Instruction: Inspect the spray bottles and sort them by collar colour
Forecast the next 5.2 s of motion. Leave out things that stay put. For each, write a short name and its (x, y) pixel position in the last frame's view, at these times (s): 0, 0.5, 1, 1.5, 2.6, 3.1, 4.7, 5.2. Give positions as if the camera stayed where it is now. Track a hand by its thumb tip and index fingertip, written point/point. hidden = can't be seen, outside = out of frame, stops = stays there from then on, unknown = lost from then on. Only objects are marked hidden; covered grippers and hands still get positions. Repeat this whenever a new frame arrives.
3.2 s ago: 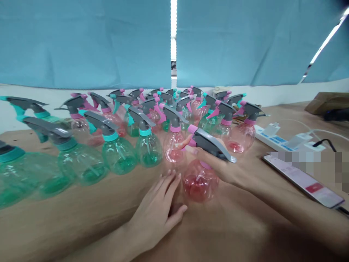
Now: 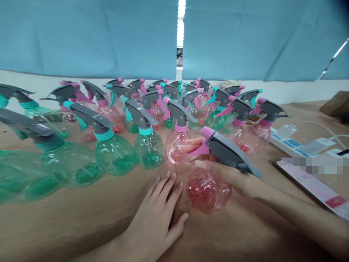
right hand: (197, 164)/(189, 150) (197, 167)/(195, 161) (200, 168)/(201, 170) (197, 164)/(190, 159) (196, 168)/(189, 163) (203, 170)/(203, 177) unknown

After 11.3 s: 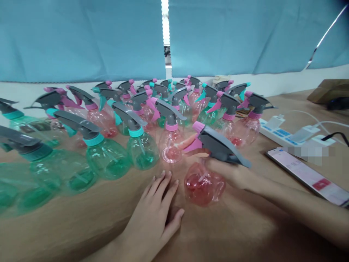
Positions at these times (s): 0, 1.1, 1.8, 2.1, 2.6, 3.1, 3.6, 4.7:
pink spray bottle with pink collar: (208, 169) (214, 154) (199, 132) (200, 131) stops
pink spray bottle with pink collar: (227, 123) (227, 123) (227, 123) (227, 123) (227, 123) (230, 125) (258, 172) (187, 204)
left hand: (180, 209)/(179, 183) (180, 207)/(177, 185) (193, 194)/(193, 173) (195, 191)/(194, 172) (216, 196)/(218, 176) (220, 192)/(226, 181) (233, 211)/(220, 165) (191, 238)/(184, 178)
right hand: (199, 160)/(194, 161) (208, 168)/(214, 145) (194, 139)/(201, 123) (197, 140)/(207, 121) (226, 127)/(233, 119) (222, 131)/(231, 124) (241, 185)/(244, 163) (164, 184)/(165, 180)

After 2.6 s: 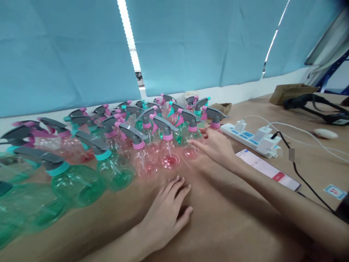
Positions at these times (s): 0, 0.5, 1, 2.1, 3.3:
pink spray bottle with pink collar: (192, 137) (194, 139) (205, 182) (139, 224) (128, 209)
left hand: (188, 208)/(190, 188) (189, 204)/(195, 192) (199, 221)/(184, 178) (158, 258)/(152, 196) (149, 232)/(150, 202)
right hand: (191, 140)/(200, 132) (188, 144)/(198, 136) (194, 196)/(202, 174) (108, 209)/(115, 204) (127, 186)/(131, 189)

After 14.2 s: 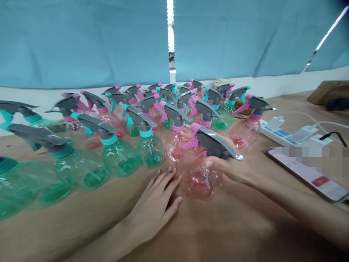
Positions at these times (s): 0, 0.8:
pink spray bottle with pink collar: (207, 167) (240, 141)
left hand: (180, 197)/(182, 179) (200, 195)/(201, 177)
right hand: (194, 161)/(191, 151) (240, 139)/(240, 137)

